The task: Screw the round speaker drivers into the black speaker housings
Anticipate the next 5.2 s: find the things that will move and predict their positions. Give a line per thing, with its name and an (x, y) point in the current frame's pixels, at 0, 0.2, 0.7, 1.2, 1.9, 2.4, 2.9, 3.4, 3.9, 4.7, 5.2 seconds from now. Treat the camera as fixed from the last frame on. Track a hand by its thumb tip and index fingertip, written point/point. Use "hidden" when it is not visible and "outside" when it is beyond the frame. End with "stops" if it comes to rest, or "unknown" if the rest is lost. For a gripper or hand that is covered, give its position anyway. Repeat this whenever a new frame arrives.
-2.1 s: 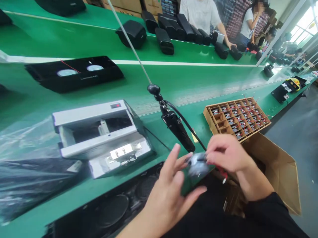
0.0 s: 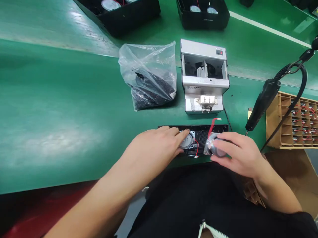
round silver speaker driver: (215, 145) (207, 137) (205, 139) (204, 139) (205, 139) (205, 139) (204, 139) (204, 138) (204, 137) (204, 137) (192, 134)
left hand: (175, 144)/(184, 138) (174, 145)/(180, 143) (171, 146)/(182, 146) (177, 146)/(183, 142) (177, 143)/(185, 138) (177, 145)/(184, 139) (178, 144)/(182, 142) (178, 146)/(185, 139) (177, 145)/(186, 139) (177, 144)/(186, 140) (177, 147)/(185, 135)
right hand: (217, 159)/(215, 150) (205, 147)/(201, 138) (208, 149)/(201, 138) (208, 149)/(201, 136) (207, 148)/(204, 137) (207, 148)/(204, 137) (208, 148)/(204, 137) (209, 146)/(205, 137) (208, 146)/(204, 136) (208, 145)/(204, 137) (221, 141)/(212, 135)

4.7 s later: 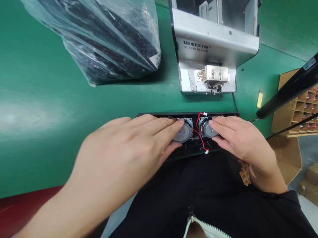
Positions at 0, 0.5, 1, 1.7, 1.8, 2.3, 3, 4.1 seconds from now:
round silver speaker driver: (183, 130) (182, 131) (162, 124) hidden hidden hidden hidden hidden
round silver speaker driver: (209, 127) (193, 124) stops
black rectangular speaker housing: (189, 134) (189, 134) (165, 132) (160, 129) (160, 128) (160, 128) (157, 132) (157, 132)
black electric screwdriver: (289, 87) (289, 87) (298, 82) (304, 125) (303, 122) (305, 118) hidden hidden
left hand: (173, 138)/(184, 129) (174, 142)/(183, 124) (168, 139)/(178, 123) (184, 128)/(188, 118) (185, 128)/(187, 117) (184, 128)/(190, 118) (184, 127)/(193, 117) (184, 127)/(194, 119)
right hand: (214, 136)/(207, 125) (232, 134)/(222, 126) (278, 97)/(288, 78) outside/(313, 92) outside/(311, 91) outside unknown

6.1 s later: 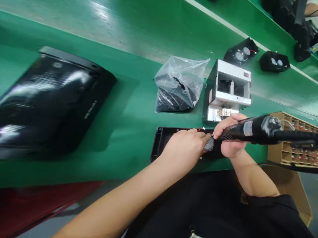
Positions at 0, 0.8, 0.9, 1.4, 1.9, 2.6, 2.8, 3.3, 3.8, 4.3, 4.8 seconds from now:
black electric screwdriver: hidden (280, 100) (280, 98) (269, 151) (261, 150) (257, 153) (260, 154) (263, 157) (257, 189) (248, 199) (268, 175)

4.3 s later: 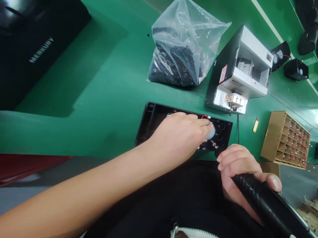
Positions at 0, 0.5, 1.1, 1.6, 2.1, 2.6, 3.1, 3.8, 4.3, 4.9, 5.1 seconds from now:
black electric screwdriver: (263, 202) (285, 176) (302, 187) (298, 186) (297, 193) (294, 184) (295, 176) (276, 158) (275, 174) (274, 198) (285, 174)
left hand: (199, 133)/(206, 132) (202, 133)/(205, 132) (217, 145)/(212, 149) (215, 147)/(209, 151) (213, 144)/(204, 154) (218, 149)/(207, 150) (218, 148)/(209, 145) (202, 134)/(203, 131) (203, 135)/(203, 131) (201, 134)/(203, 135) (188, 133)/(196, 113)
right hand: (247, 185)/(256, 184) (287, 199)/(315, 167) outside outside (299, 202)/outside outside outside (285, 189)/(291, 140) (262, 200)/(275, 154) (245, 206)/(250, 162) (283, 206)/(286, 148)

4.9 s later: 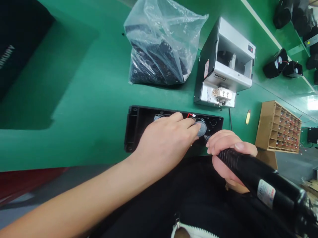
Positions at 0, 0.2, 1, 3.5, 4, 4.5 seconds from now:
black rectangular speaker housing: (174, 129) (174, 129) (189, 130) stops
black electric screwdriver: (258, 180) (267, 158) (282, 91) hidden hidden hidden
left hand: (193, 131)/(195, 132) (178, 131)/(183, 111) (198, 149)/(206, 143) (197, 142)/(204, 138) (196, 142)/(203, 140) (194, 141)/(195, 146)
right hand: (234, 190)/(236, 151) (267, 186)/(266, 134) (303, 119)/(253, 92) unknown

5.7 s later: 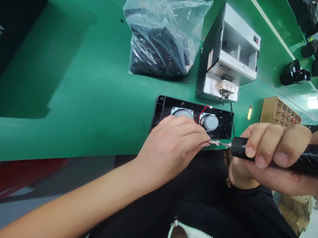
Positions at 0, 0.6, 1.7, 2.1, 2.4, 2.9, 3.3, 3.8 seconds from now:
black electric screwdriver: (288, 156) (272, 148) (251, 150) (249, 183) (245, 181) (275, 139) (274, 139) hidden
left hand: (206, 137)/(206, 142) (192, 132)/(198, 122) (183, 120)/(184, 125) (180, 121)/(183, 128) (178, 121)/(183, 130) (180, 121)/(186, 127) (179, 124)/(186, 125) (181, 120)/(185, 125)

